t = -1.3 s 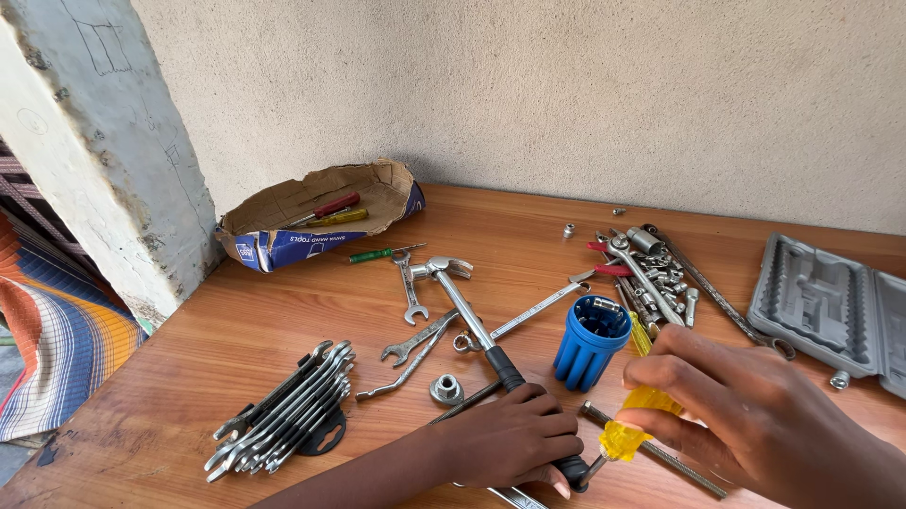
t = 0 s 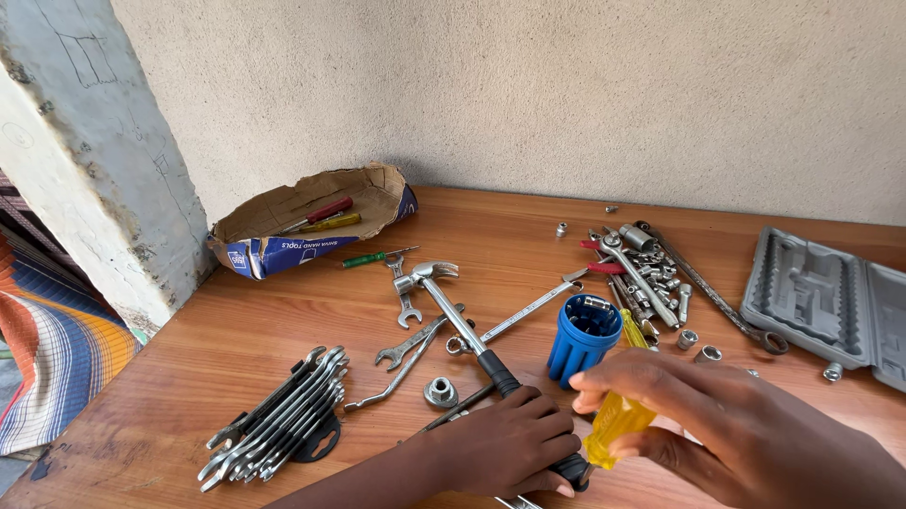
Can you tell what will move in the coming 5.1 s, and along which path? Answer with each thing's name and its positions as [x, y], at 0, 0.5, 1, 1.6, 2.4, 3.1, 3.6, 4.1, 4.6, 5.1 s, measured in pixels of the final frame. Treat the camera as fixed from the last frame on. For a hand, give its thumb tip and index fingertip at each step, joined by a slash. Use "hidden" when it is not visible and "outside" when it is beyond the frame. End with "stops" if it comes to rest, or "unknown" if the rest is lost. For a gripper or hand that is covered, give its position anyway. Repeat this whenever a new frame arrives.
large yellow-handled screwdriver: [606, 444] [620, 448] [623, 451] [612, 444] [617, 445] [594, 429] [596, 428] [602, 430] [600, 437] [607, 451]
left hand: [566, 494]/[566, 453] [569, 487]/[570, 453] [568, 489]/[571, 453] [568, 490]/[569, 453] [561, 456]/[566, 451] [556, 446]/[581, 434] [558, 442]/[576, 438] [575, 499]/[605, 453] [587, 468]/[598, 442] [585, 469]/[595, 452]
right hand: [629, 456]/[594, 394] [613, 446]/[658, 402] [628, 417]/[630, 405] [646, 443]/[597, 397] [615, 417]/[647, 402] [586, 426]/[563, 384] [584, 397]/[600, 377] [584, 388]/[612, 373] [575, 381]/[607, 364] [686, 387]/[629, 443]

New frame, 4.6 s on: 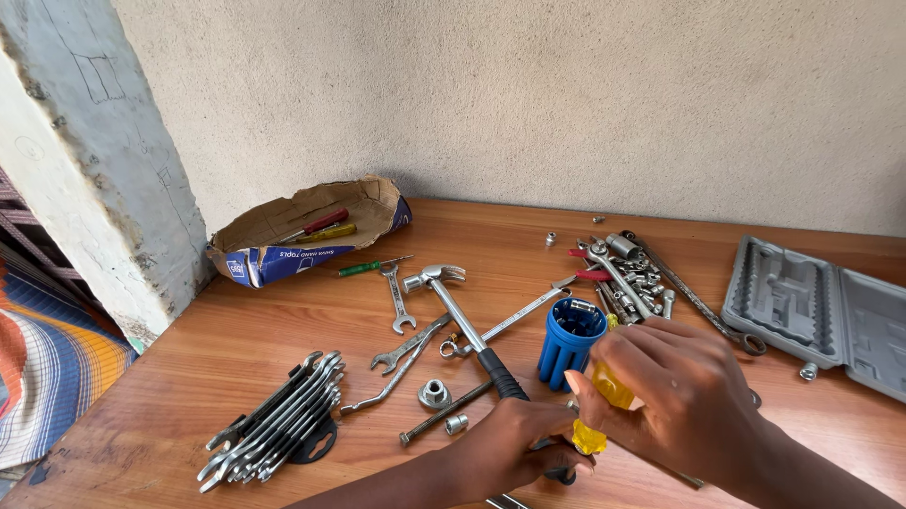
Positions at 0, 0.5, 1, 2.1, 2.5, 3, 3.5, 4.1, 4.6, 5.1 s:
left hand: [580, 466]/[589, 441] [577, 467]/[586, 450] [563, 460]/[589, 448] [615, 504]/[618, 472] [630, 474]/[639, 441] [633, 480]/[643, 444] [625, 480]/[639, 445] [598, 462]/[616, 425] [603, 457]/[622, 417] [604, 457]/[627, 414]
right hand: [567, 380]/[597, 364] [666, 376]/[616, 432] [580, 351]/[588, 361] [579, 394]/[587, 380] [566, 417]/[565, 390] [565, 420]/[562, 383] [559, 447]/[549, 423] [486, 501]/[489, 429] [477, 501]/[502, 420] [485, 471]/[555, 430]

